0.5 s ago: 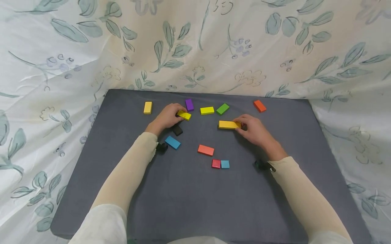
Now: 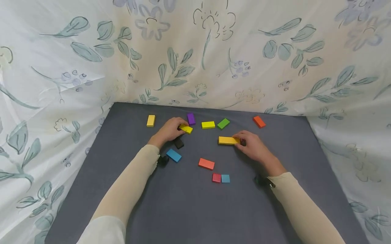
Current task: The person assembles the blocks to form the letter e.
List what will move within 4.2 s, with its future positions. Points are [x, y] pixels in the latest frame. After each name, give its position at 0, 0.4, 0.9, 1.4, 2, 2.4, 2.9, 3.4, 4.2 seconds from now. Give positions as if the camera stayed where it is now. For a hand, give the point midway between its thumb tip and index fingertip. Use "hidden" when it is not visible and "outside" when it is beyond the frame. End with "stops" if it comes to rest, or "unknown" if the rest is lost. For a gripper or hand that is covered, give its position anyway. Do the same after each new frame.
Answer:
short bright yellow block: [186, 128] [186, 129] [186, 130] [186, 130] [188, 128] [190, 131] [194, 133] [199, 137] [206, 142]
left hand: [188, 129] [187, 130] [188, 130] [188, 130] [190, 129] [193, 132] [196, 134] [201, 139] [209, 143]

